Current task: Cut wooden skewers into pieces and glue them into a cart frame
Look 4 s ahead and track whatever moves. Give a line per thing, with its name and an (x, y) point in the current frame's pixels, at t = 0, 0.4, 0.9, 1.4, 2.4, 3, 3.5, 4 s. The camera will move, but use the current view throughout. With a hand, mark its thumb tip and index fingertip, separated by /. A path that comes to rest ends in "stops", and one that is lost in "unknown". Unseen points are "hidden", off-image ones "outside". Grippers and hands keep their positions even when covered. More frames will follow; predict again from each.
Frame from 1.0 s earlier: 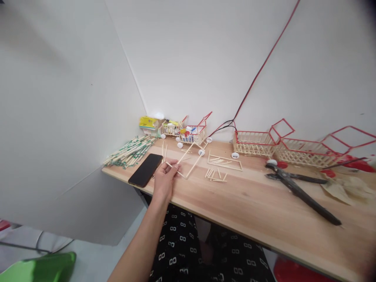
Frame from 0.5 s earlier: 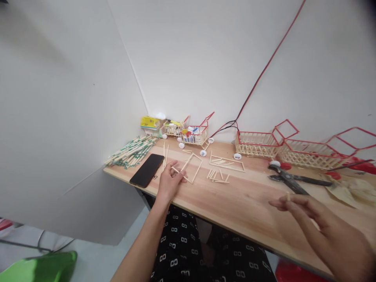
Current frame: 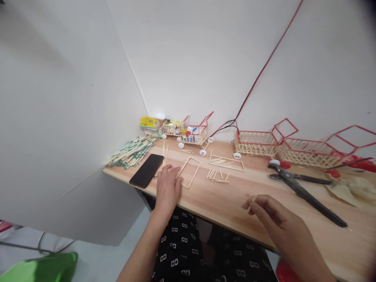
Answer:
short wooden skewer piece: (248, 197) (232, 204) (208, 199) (205, 198) (200, 196) (201, 190) (204, 193) (203, 192)
left hand: (179, 178)/(182, 169) (213, 193)/(216, 185) (202, 188)/(201, 196) (235, 217)/(230, 222) (202, 190)/(200, 196) (211, 193)/(206, 184) (212, 197)/(209, 192) (211, 196)/(208, 191)
right hand: (249, 203)/(251, 210) (233, 208)/(236, 222) (239, 222)/(242, 241) (243, 227)/(240, 226) (292, 230)/(272, 222) outside outside outside

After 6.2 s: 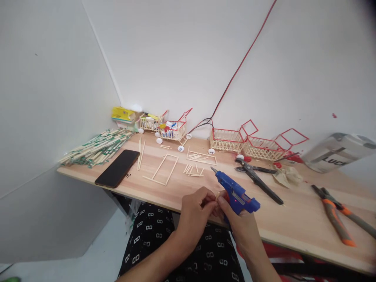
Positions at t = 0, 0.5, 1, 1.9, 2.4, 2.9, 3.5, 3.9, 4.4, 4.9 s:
wooden skewer frame with extended crossbar: (164, 169) (164, 169) (166, 169) (187, 174) (181, 170) (167, 165) (170, 173) stops
short wooden skewer piece: (219, 196) (222, 191) (228, 188) hidden hidden hidden (204, 173) (199, 174) (197, 180) (199, 181)
blue hot glue gun: (236, 193) (239, 189) (245, 184) (226, 166) (223, 164) (221, 162) (222, 168) (239, 189) (239, 195) (237, 196)
left hand: (218, 202)/(219, 206) (211, 198)/(212, 197) (165, 158)/(164, 160) (208, 169)/(207, 171) (193, 161)/(193, 165) (177, 156)/(180, 157) (208, 173)/(204, 174) (200, 178)/(198, 182) (199, 182)/(199, 183) (198, 183)/(201, 184)
right hand: (218, 197)/(219, 199) (222, 190)/(222, 195) (227, 186)/(227, 189) (212, 171)/(213, 171) (210, 169)/(210, 169) (208, 167)/(208, 169) (209, 171)/(208, 175) (227, 191)/(227, 203) (226, 200)/(229, 213) (225, 200)/(234, 218)

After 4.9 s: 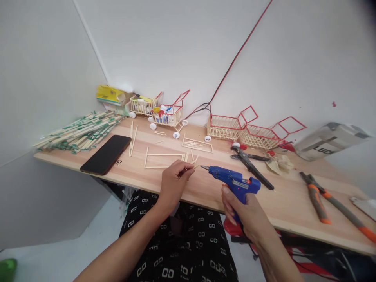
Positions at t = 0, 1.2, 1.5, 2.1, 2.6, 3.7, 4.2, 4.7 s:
blue hot glue gun: (235, 183) (232, 182) (232, 183) (232, 184) (242, 173) (348, 197) (338, 197) (345, 200)
left hand: (193, 170)/(196, 171) (192, 169)/(196, 170) (193, 169)/(196, 170) (192, 169)/(195, 170) (190, 166)/(190, 166) (192, 167)/(191, 166) (193, 167)/(191, 166) (192, 166)/(188, 165)
right hand: (221, 186)/(228, 204) (220, 185)/(229, 203) (219, 187)/(228, 204) (218, 188)/(226, 204) (236, 182)/(243, 175) (326, 197)/(346, 204) (324, 204)/(328, 209) (338, 197)/(340, 195)

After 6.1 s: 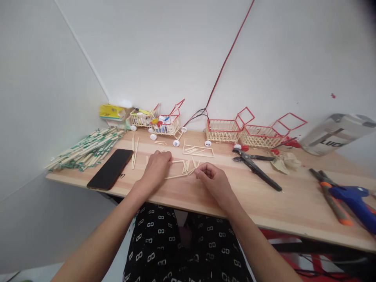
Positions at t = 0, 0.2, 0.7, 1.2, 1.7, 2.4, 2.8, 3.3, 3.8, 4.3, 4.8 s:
wooden skewer frame with extended crossbar: (169, 168) (167, 166) (173, 170) (176, 169) (177, 170) stops
short wooden skewer piece: (194, 169) (190, 166) (192, 160) (192, 160) (191, 160) (192, 158) (198, 160) (198, 161) (201, 161) stops
left hand: (169, 162)/(172, 165) (171, 159)/(176, 160) (179, 160)/(184, 163) (181, 161)/(184, 166) (182, 162)/(186, 162) (182, 163)/(186, 162) (180, 160)/(186, 159) (183, 160)/(186, 163) (183, 160)/(185, 166) stops
right hand: (196, 170)/(198, 174) (193, 166)/(194, 171) (194, 163)/(197, 168) (195, 162)/(198, 167) (194, 161)/(197, 167) (193, 161)/(198, 162) (204, 161)/(199, 160) (201, 163)/(198, 169) (198, 166)/(198, 170) (199, 164)/(195, 172) (198, 167)/(196, 176)

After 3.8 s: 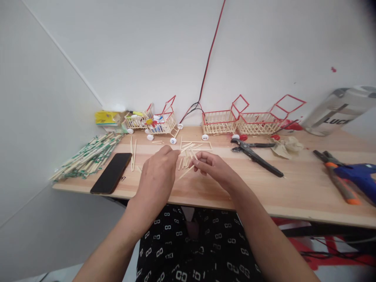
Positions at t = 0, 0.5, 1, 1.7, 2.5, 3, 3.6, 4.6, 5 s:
wooden skewer frame with extended crossbar: (173, 167) (173, 167) (174, 167) (176, 161) (174, 154) (174, 154) (177, 156) (176, 161) (175, 161)
short wooden skewer piece: (195, 157) (196, 157) (197, 158) (200, 153) (201, 152) (200, 153) (202, 152) (195, 154) (195, 154)
left hand: (176, 157)/(179, 163) (178, 157)/(180, 164) (177, 157)/(180, 164) (181, 157)/(185, 150) (195, 154)/(198, 158) (195, 153)/(199, 160) (188, 152)/(190, 148) (181, 152)/(185, 154) (180, 152)/(183, 155)

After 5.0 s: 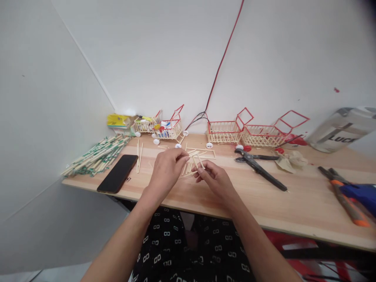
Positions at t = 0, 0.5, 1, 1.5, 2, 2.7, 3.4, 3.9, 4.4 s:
short wooden skewer piece: (200, 161) (203, 160) (206, 161) (205, 161) (205, 162) (203, 162) (204, 162) (209, 161) (210, 160)
left hand: (187, 158)/(189, 161) (191, 158)/(192, 160) (194, 160)/(195, 163) (193, 159)/(195, 162) (194, 160)/(196, 162) (195, 160)/(196, 162) (184, 150)/(185, 145) (197, 168)/(194, 173) (196, 171)/(193, 180)
right hand: (199, 169)/(194, 171) (199, 168)/(198, 168) (201, 166)/(199, 167) (201, 166)/(200, 169) (201, 167)/(199, 170) (200, 167)/(198, 171) (201, 166)/(199, 169) (204, 164)/(203, 168) (204, 164)/(205, 169)

